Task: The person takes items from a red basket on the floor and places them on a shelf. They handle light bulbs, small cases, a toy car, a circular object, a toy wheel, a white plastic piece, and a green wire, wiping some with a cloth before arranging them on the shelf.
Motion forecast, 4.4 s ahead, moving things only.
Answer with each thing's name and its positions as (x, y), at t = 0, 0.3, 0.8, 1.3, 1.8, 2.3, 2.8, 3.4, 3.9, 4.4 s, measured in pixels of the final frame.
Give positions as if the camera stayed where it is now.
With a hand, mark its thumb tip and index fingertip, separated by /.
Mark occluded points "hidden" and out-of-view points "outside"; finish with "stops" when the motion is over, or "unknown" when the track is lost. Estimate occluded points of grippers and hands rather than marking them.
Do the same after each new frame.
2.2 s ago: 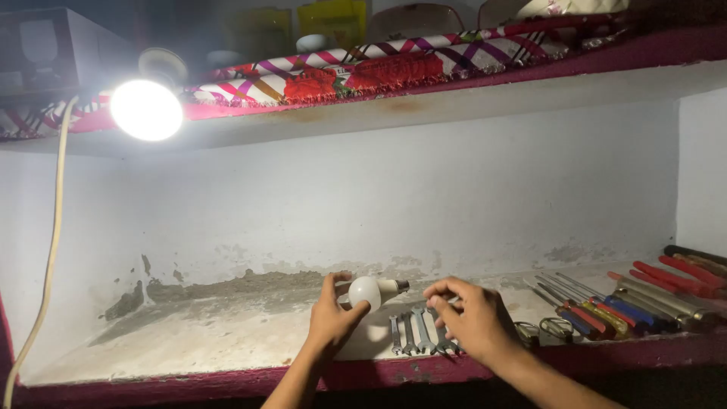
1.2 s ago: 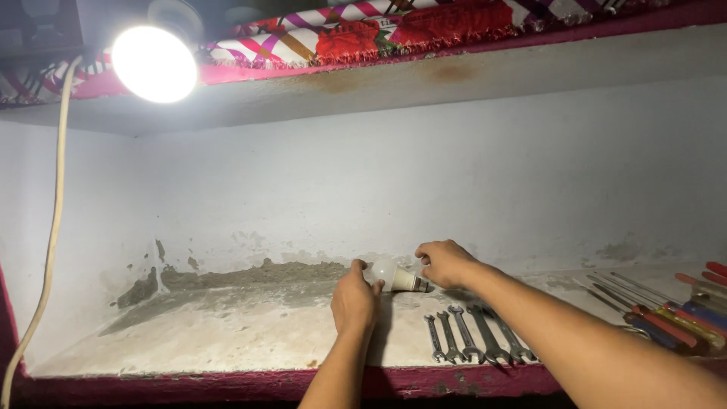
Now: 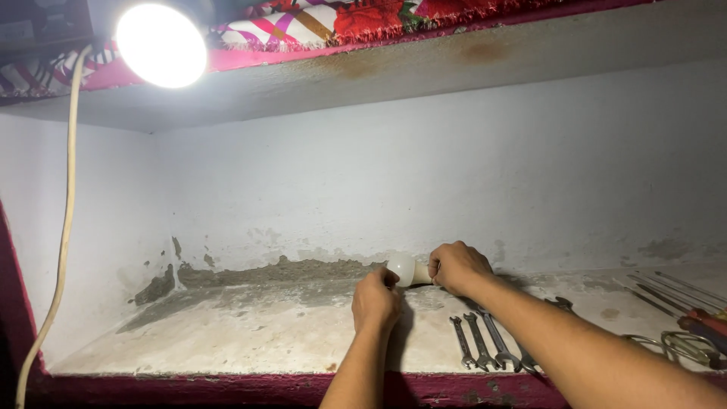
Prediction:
white light bulb: (408, 270) (406, 276) (405, 278) (416, 284) stops
left hand: (398, 289)/(395, 279) (394, 289)/(392, 288) (388, 293)/(371, 253) (402, 292)/(400, 276) (403, 298)/(393, 273) (395, 299)/(389, 270) (388, 390)/(388, 346) outside outside outside
right hand: (435, 282)/(435, 279) (438, 272)/(434, 272) (441, 277)/(437, 272) (428, 296)/(433, 274) (428, 294)/(432, 270) (448, 290)/(443, 265) (384, 408)/(383, 382) outside outside outside

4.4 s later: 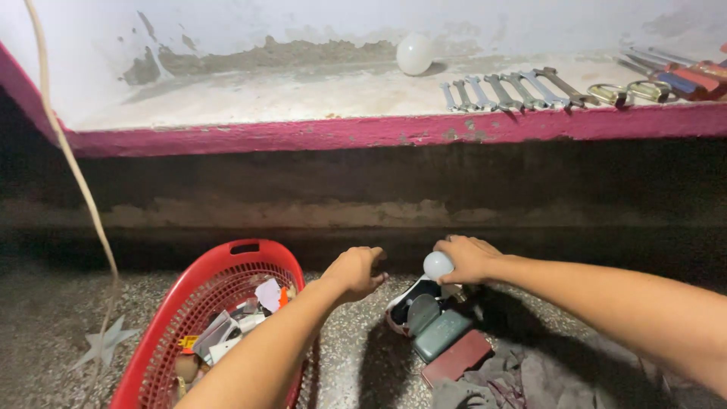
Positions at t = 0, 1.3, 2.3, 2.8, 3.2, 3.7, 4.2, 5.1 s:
white light bulb: (438, 267) (276, 96) (363, 59) (368, 53) stops
left hand: (385, 277)/(382, 256) (260, 72)/(264, 95) (363, 69)/(348, 32) (371, 60)/(352, 27) (368, 64)/(348, 33) (368, 69)/(340, 30) (376, 79)/(349, 68) (374, 94)/(364, 104)
right hand: (441, 283)/(439, 252) (299, 108)/(290, 65) (381, 91)/(380, 89) (385, 85)/(383, 78) (382, 81)/(381, 80) (389, 76)/(382, 73) (433, 81)/(433, 69) (433, 87)/(435, 79)

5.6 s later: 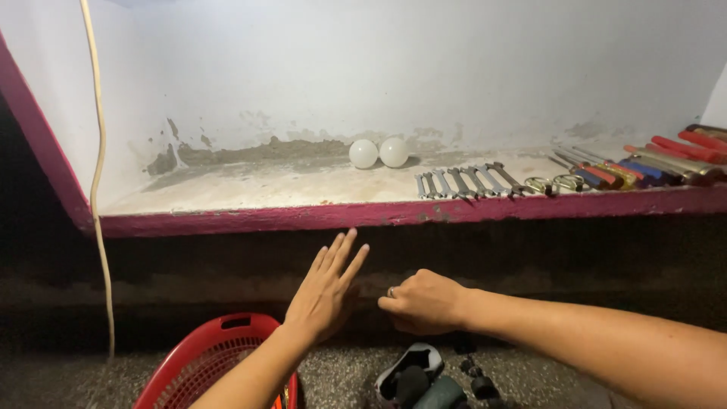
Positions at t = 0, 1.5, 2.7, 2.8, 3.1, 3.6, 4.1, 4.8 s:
green case: hidden outside (328, 250) (333, 221) (369, 195) (377, 194) (382, 188) (386, 182)
left hand: (349, 288)/(362, 241) (366, 408)/(368, 390) (301, 266)/(282, 237) (312, 241)/(285, 209) (378, 199)/(337, 184) (379, 204)/(353, 179) (377, 203)/(361, 176) (384, 198)/(366, 175)
right hand: (395, 319)/(397, 302) outside/(420, 393) (358, 244)/(368, 224) (360, 216)/(367, 199) (388, 181)/(383, 173) (399, 193)/(392, 184) (396, 190)/(395, 181) (400, 181)/(400, 174)

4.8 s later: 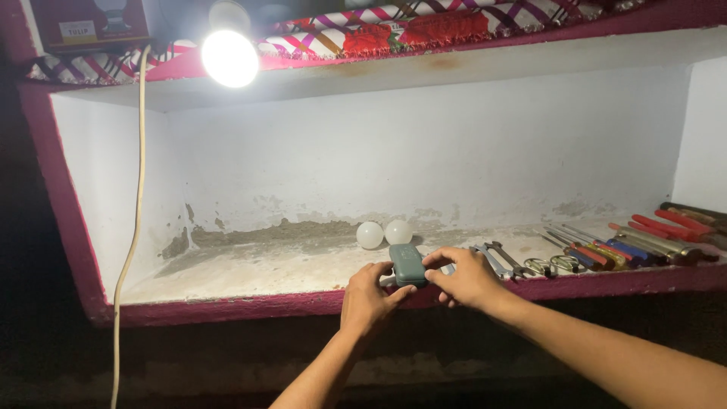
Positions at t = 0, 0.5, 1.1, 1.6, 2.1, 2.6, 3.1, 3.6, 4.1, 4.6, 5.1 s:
dark red case: outside outside outside outside outside outside outside outside (321, 327) (341, 271) (364, 263)
left hand: (414, 290)/(395, 266) (410, 292)/(390, 269) (410, 294)/(389, 270) (388, 367)/(369, 335) outside outside outside outside/(368, 406) (320, 352)/(300, 319) (326, 309)/(345, 270) (365, 305)/(357, 270)
right hand: (428, 273)/(426, 264) (423, 275)/(421, 267) (425, 276)/(423, 268) (410, 361)/(409, 350) outside outside outside outside/(393, 405) (352, 341)/(324, 304) (370, 297)/(348, 264) (373, 307)/(368, 270)

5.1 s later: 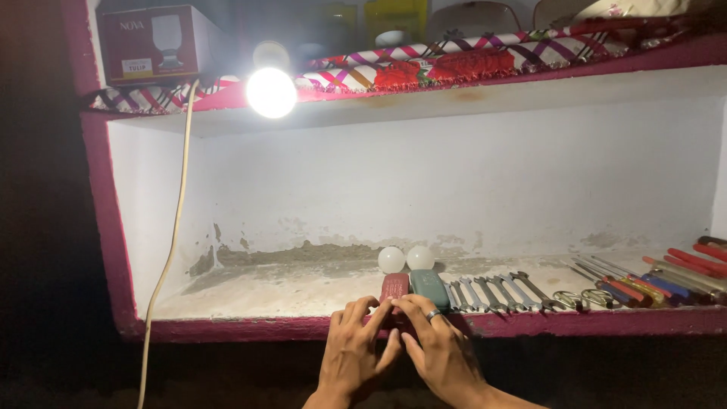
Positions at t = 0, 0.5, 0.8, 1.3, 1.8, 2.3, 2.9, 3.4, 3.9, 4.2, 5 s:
left hand: (396, 334)/(388, 298) (399, 322)/(388, 301) (399, 321)/(384, 299) (396, 320)/(383, 300) (398, 319)/(382, 295) (399, 333)/(379, 301) outside outside outside outside outside
right hand: (405, 337)/(399, 299) (428, 327)/(436, 303) (440, 323)/(448, 300) (438, 319)/(440, 297) (439, 320)/(440, 298) (438, 340)/(447, 330) outside outside outside outside outside

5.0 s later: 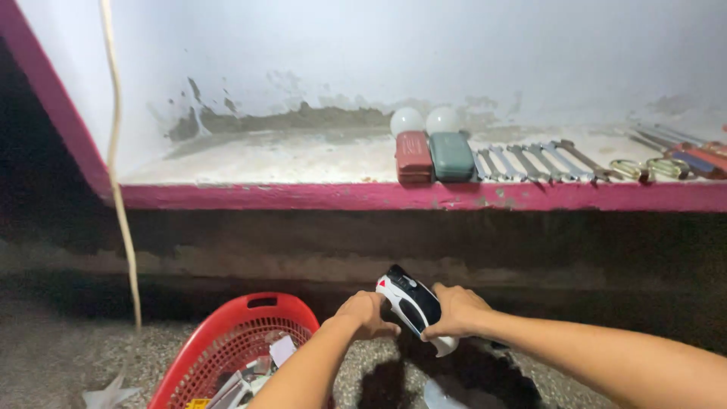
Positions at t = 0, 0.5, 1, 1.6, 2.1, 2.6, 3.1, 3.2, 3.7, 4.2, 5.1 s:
black and white toy car: (416, 308) (330, 279) (288, 226) (322, 184) (339, 156) (341, 154) (348, 142) (347, 140) (349, 143) (352, 140) (357, 146)
left hand: (394, 330)/(384, 305) (334, 246)/(330, 254) (278, 172)/(298, 187) (327, 152)/(287, 142) (346, 171)/(313, 138) (352, 206)/(318, 139) (354, 180)/(332, 137) (350, 179)/(329, 138) (351, 182)/(332, 141) (352, 176)/(335, 136) (339, 210)/(307, 164)
right hand: (426, 337)/(439, 297) (335, 316)/(362, 269) (314, 267)/(331, 200) (344, 212)/(345, 201) (356, 182)/(358, 181) (376, 177)/(370, 171) (367, 206)/(369, 195) (367, 212)/(368, 201) (376, 224)/(377, 217) (375, 229)/(374, 222) (389, 244)/(386, 240)

